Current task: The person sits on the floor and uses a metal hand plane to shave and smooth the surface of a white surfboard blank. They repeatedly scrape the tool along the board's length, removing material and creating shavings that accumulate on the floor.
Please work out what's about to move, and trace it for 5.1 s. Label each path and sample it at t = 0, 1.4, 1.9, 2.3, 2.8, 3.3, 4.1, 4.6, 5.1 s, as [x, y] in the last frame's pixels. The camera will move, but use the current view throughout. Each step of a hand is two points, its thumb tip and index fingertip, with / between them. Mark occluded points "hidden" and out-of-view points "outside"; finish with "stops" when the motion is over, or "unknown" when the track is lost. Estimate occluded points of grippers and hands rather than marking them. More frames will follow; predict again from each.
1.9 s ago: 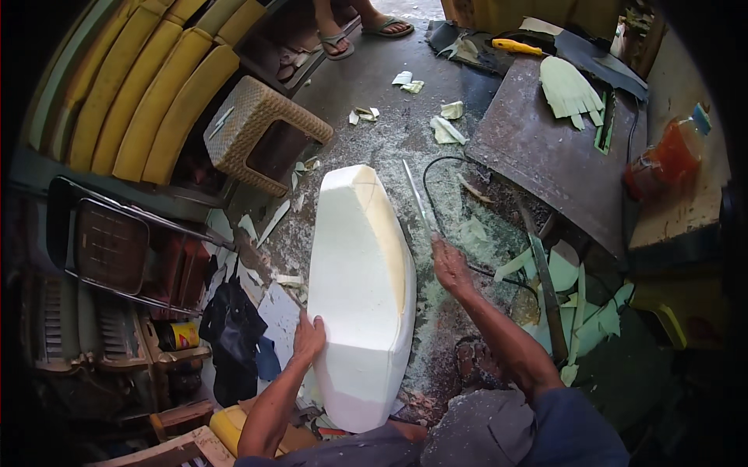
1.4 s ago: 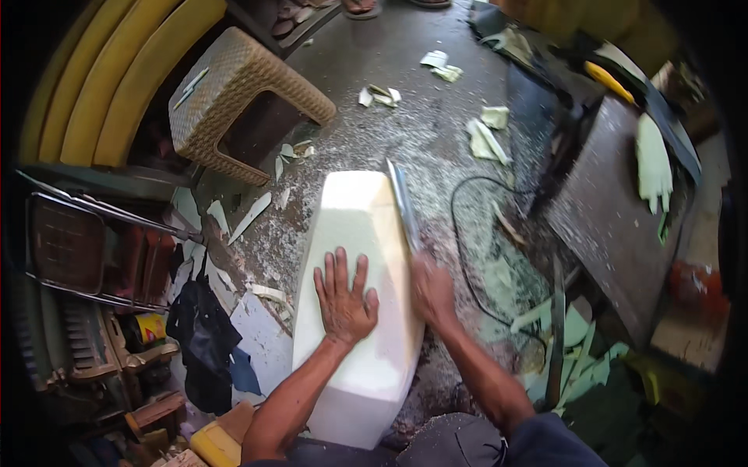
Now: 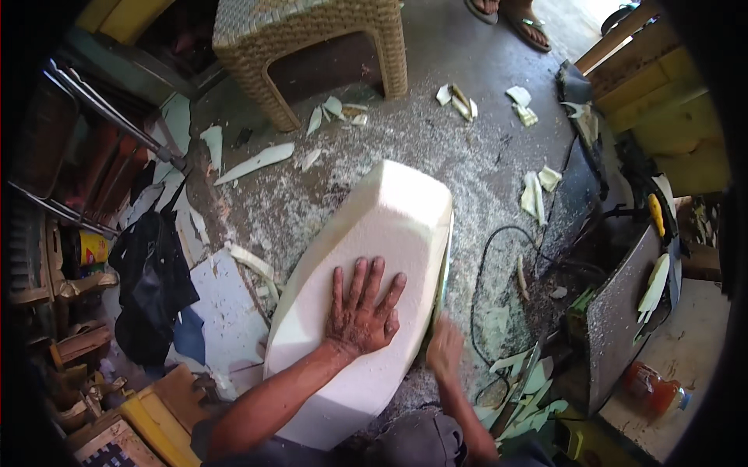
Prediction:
white shaped foam blank: [360, 304] [366, 304] [359, 305] [363, 306] [370, 302] [362, 304] [349, 306] [344, 311] [355, 307]
long flat metal rasp: [444, 278] [429, 256] [427, 260] [425, 244] [435, 169] [430, 258] [432, 298] [440, 223] [442, 193]
left hand: [389, 312]/[400, 275] [369, 305]/[382, 268] [366, 302]/[378, 265] [365, 301]/[374, 264] [373, 299]/[383, 262] unknown
right hand: [441, 290]/[440, 278] [430, 288]/[422, 282] [423, 296]/[414, 295] [419, 284]/[415, 277] [427, 255]/[422, 255] [424, 309]/[420, 293] [431, 321]/[428, 317] [450, 250]/[445, 266] [440, 259]/[435, 267]

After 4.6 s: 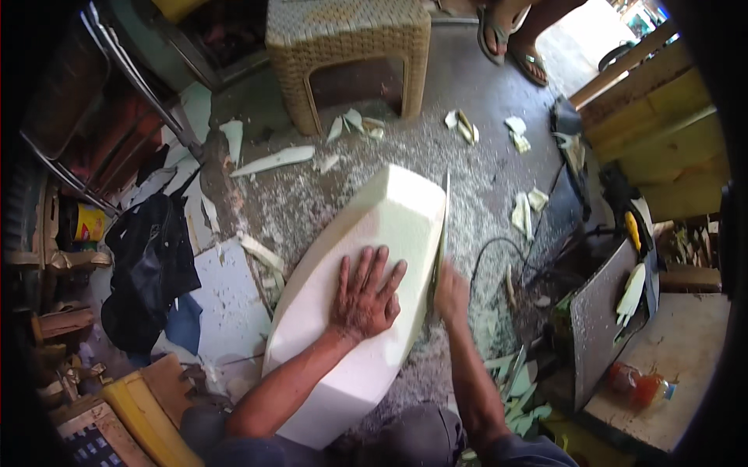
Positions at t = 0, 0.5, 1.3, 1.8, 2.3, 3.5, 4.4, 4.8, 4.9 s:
white shaped foam blank: [354, 304] [365, 300] [350, 313] [352, 350] [371, 345] [373, 350] [380, 378] [369, 352] [361, 341]
long flat metal rasp: [444, 231] [447, 205] [455, 318] [487, 295] [472, 275] [432, 278] [409, 319] [451, 309] [368, 398]
left hand: [396, 297]/[409, 264] [390, 296]/[402, 261] [382, 371]/[393, 356] [365, 433]/[350, 430] [344, 459]/[346, 457] [354, 457]/[359, 454] outside/[369, 466] [350, 452]/[351, 450] [350, 445]/[353, 445]
right hand: [452, 255]/[444, 271] [442, 263]/[435, 272] [450, 357]/[442, 351] [460, 358]/[477, 328] [483, 310]/[464, 315] [473, 299]/[449, 293] [457, 342]/[442, 331] [473, 332]/[450, 341] [426, 379]/[395, 409]

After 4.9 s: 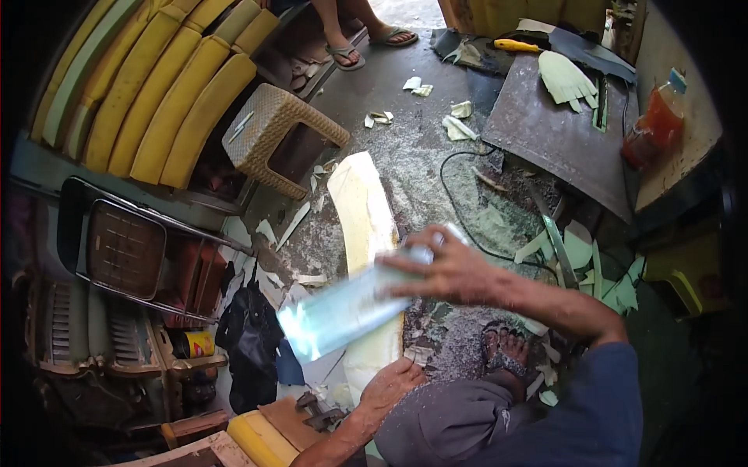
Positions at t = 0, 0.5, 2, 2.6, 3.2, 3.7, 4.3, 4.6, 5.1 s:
white shaped foam blank: [370, 280] [376, 275] [368, 277] [369, 274] [356, 274] [368, 270] stops
long flat metal rasp: [360, 298] [382, 184] [365, 178] [383, 153] [346, 159] [333, 164] [348, 154] [342, 152] [332, 166]
left hand: [417, 384]/[418, 382] [416, 394]/[417, 391] [402, 399]/[407, 395] [399, 395]/[405, 389] [401, 395]/[399, 394] [403, 379]/[408, 379] [411, 383]/[418, 384] [413, 385]/[419, 383] [406, 384]/[413, 393]
right hand: [417, 275]/[379, 296] [429, 203]/[404, 198] [406, 209]/[381, 199] [421, 181]/[389, 177] [395, 168]/[369, 166] [389, 173]/[359, 166] [396, 162]/[370, 161] stops

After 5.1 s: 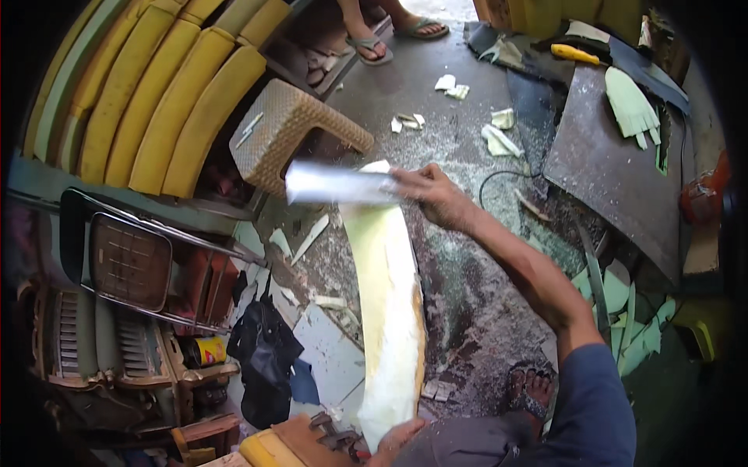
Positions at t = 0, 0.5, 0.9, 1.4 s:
long flat metal rasp: [351, 184] [340, 152] [382, 161] [430, 142]
right hand: [424, 186]/[395, 177] [419, 185]/[388, 172] [436, 196]/[408, 178] [458, 182]/[453, 168]

